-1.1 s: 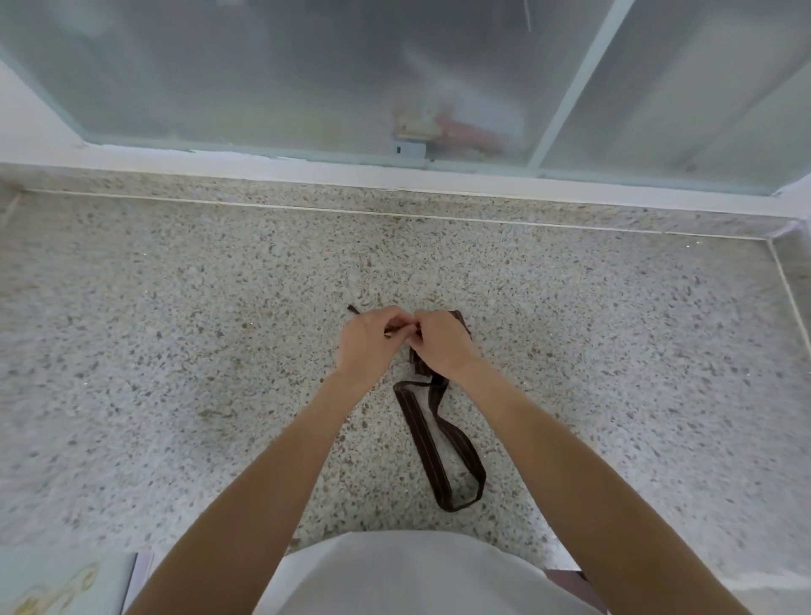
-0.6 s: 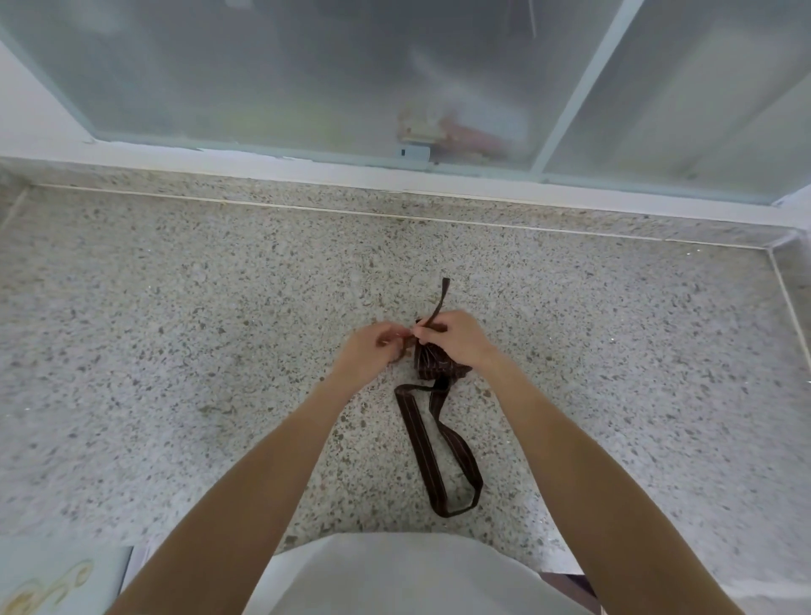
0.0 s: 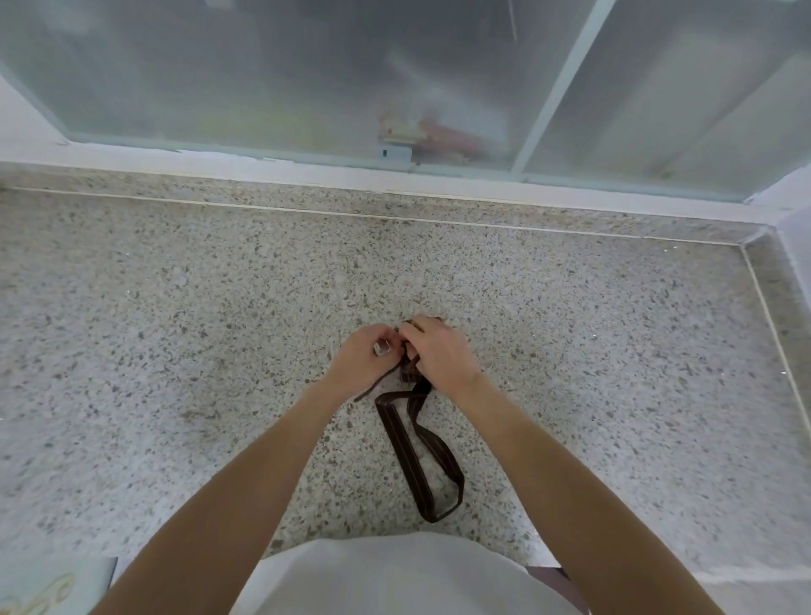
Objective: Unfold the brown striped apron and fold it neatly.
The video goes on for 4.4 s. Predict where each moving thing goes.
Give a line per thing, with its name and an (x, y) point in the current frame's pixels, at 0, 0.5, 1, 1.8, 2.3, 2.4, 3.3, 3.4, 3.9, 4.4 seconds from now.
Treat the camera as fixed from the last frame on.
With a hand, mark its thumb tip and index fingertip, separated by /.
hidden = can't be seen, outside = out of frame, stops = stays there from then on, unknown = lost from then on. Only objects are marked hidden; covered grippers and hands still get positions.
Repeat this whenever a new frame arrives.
brown striped apron: (413, 359) (407, 359) (390, 357) (400, 355) (397, 355) (395, 356) (393, 351) (394, 351) (448, 485) outside
left hand: (397, 353)/(400, 351) (397, 345)/(402, 339) (358, 347)/(356, 351) (371, 348)/(368, 344) (365, 345)/(363, 350) (366, 347)/(364, 353) (400, 501)/(421, 476) (395, 512)/(413, 476) (562, 529)/(588, 538) unknown
right hand: (419, 350)/(407, 340) (407, 344)/(409, 338) (392, 344)/(385, 341) (422, 356)/(421, 349) (416, 351)/(419, 344) (392, 357)/(407, 351) (448, 504)/(442, 496) (443, 500)/(444, 489) (588, 604)/outside unknown

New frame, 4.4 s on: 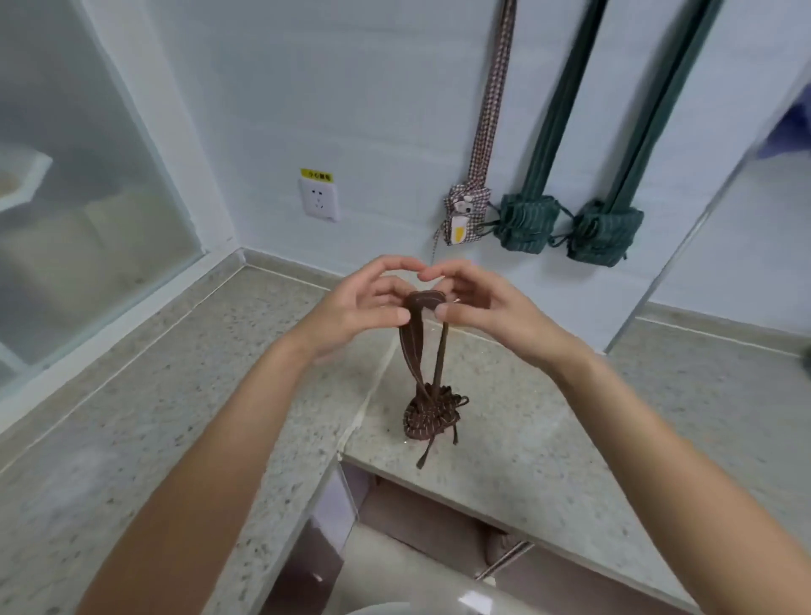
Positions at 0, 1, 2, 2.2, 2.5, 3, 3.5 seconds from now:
brown striped apron: (431, 411) (614, 277) (724, 217) (696, 229) (690, 234) (689, 238) (697, 236)
left hand: (417, 319)/(425, 272) (717, 120)/(713, 108) outside (788, 69)/(784, 35) (718, 216)/(694, 195) (664, 236)/(666, 233) (673, 231)/(669, 224)
right hand: (433, 316)/(423, 286) (753, 107)/(757, 57) outside outside (705, 236)/(721, 223) (674, 242)/(706, 227) (687, 236)/(714, 216)

